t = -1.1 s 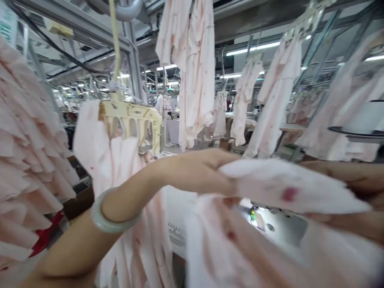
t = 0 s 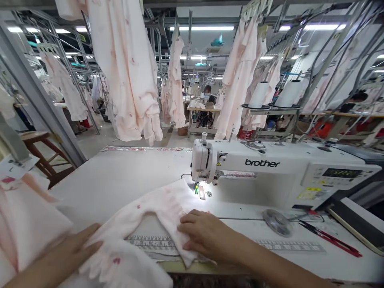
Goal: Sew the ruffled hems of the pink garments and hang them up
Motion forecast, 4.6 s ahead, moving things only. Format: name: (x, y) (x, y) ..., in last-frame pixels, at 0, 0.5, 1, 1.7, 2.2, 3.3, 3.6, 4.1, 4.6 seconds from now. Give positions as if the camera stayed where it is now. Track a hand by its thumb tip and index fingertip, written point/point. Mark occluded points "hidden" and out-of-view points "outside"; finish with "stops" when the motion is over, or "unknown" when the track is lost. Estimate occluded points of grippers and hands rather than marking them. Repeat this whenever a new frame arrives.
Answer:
small pink ruffled yoke piece: (147, 220) (157, 212) (166, 202) (171, 196) (171, 196) (172, 190) (173, 190) (172, 189) (170, 190)
left hand: (104, 239)/(104, 237) (184, 218)/(191, 205) (193, 208)/(197, 195) (194, 197)/(197, 191) (193, 198)/(200, 200) (191, 191)/(196, 195) (187, 204)/(203, 203) (190, 198)/(203, 195) (194, 200)/(201, 197)
right hand: (185, 251)/(184, 240) (199, 222)/(197, 217) (203, 214)/(201, 210) (205, 208)/(203, 206) (207, 206)/(204, 203) (207, 200)/(203, 196) (210, 207)/(205, 202) (209, 204)/(204, 197) (206, 205)/(204, 201)

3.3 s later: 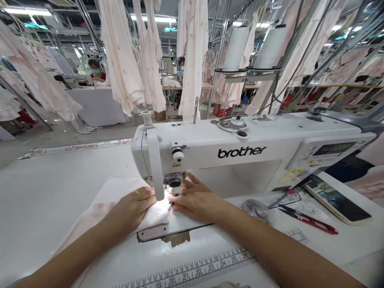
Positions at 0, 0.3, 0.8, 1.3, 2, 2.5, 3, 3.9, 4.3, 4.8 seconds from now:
small pink ruffled yoke piece: (117, 208) (115, 211) (112, 210) (109, 214) (110, 210) (110, 202) (109, 204) (84, 227) (89, 227) (91, 227)
left hand: (150, 201)/(160, 202) (143, 223)/(166, 215) (148, 212)/(167, 204) (153, 214)/(163, 207) (154, 213)/(164, 213) (149, 197)/(163, 198) (147, 195)/(161, 195) (144, 221)/(142, 220) (152, 202)/(154, 200) (149, 216)/(166, 204)
right hand: (174, 208)/(169, 202) (175, 220)/(168, 214) (173, 216)/(167, 207) (169, 219)/(167, 212) (167, 212)/(168, 216) (165, 225)/(163, 203) (169, 216)/(170, 208) (168, 220)/(171, 216) (164, 233)/(166, 224) (165, 219)/(163, 209)

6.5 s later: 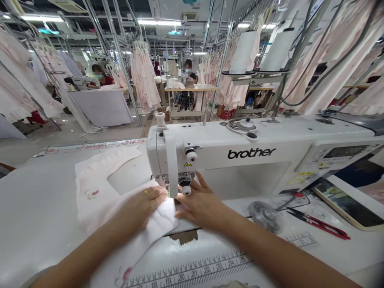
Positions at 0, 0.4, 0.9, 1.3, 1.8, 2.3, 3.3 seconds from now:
small pink ruffled yoke piece: (114, 214) (114, 214) (123, 218) (121, 264) (120, 238) (120, 245) (144, 225)
left hand: (155, 203)/(170, 197) (156, 198)/(169, 195) (111, 187)/(111, 185) unknown
right hand: (174, 217)/(178, 202) (178, 208)/(179, 197) (178, 209)/(176, 203) (159, 279)/(150, 248) (173, 225)/(171, 221) (174, 222)/(169, 216) (182, 217)/(172, 206)

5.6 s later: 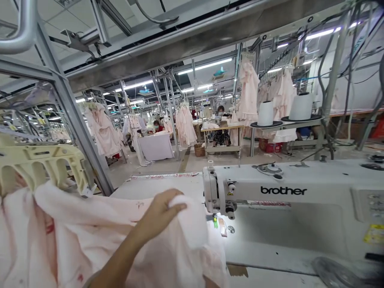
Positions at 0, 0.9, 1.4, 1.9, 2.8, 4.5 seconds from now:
small pink ruffled yoke piece: (195, 236) (189, 263) (190, 264) (195, 259) (189, 253) (190, 250)
large pink garment body panel: (102, 236) (133, 224) (149, 222) (154, 218) (162, 213) (167, 216)
left hand: (184, 203)/(185, 205) (194, 229)/(199, 225) (200, 215)/(202, 215) (212, 222)/(211, 223) (211, 232)/(209, 234) (209, 222)/(209, 225)

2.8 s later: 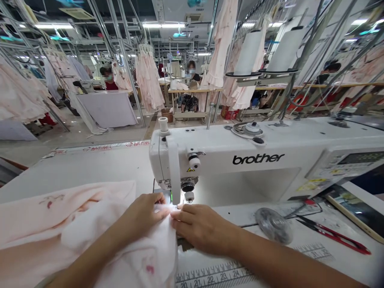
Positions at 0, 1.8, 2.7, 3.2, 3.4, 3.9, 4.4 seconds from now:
small pink ruffled yoke piece: (132, 244) (132, 242) (125, 242) (127, 246) (129, 242) (126, 236) (127, 232)
large pink garment body panel: (54, 224) (55, 230) (60, 236) (50, 235) (46, 236) (56, 234) (60, 228)
left hand: (165, 209)/(162, 211) (163, 197)/(163, 200) (159, 250)/(171, 244) (166, 225)/(173, 230) (166, 216)/(177, 213) (148, 241)/(161, 236) (163, 216)/(157, 205)

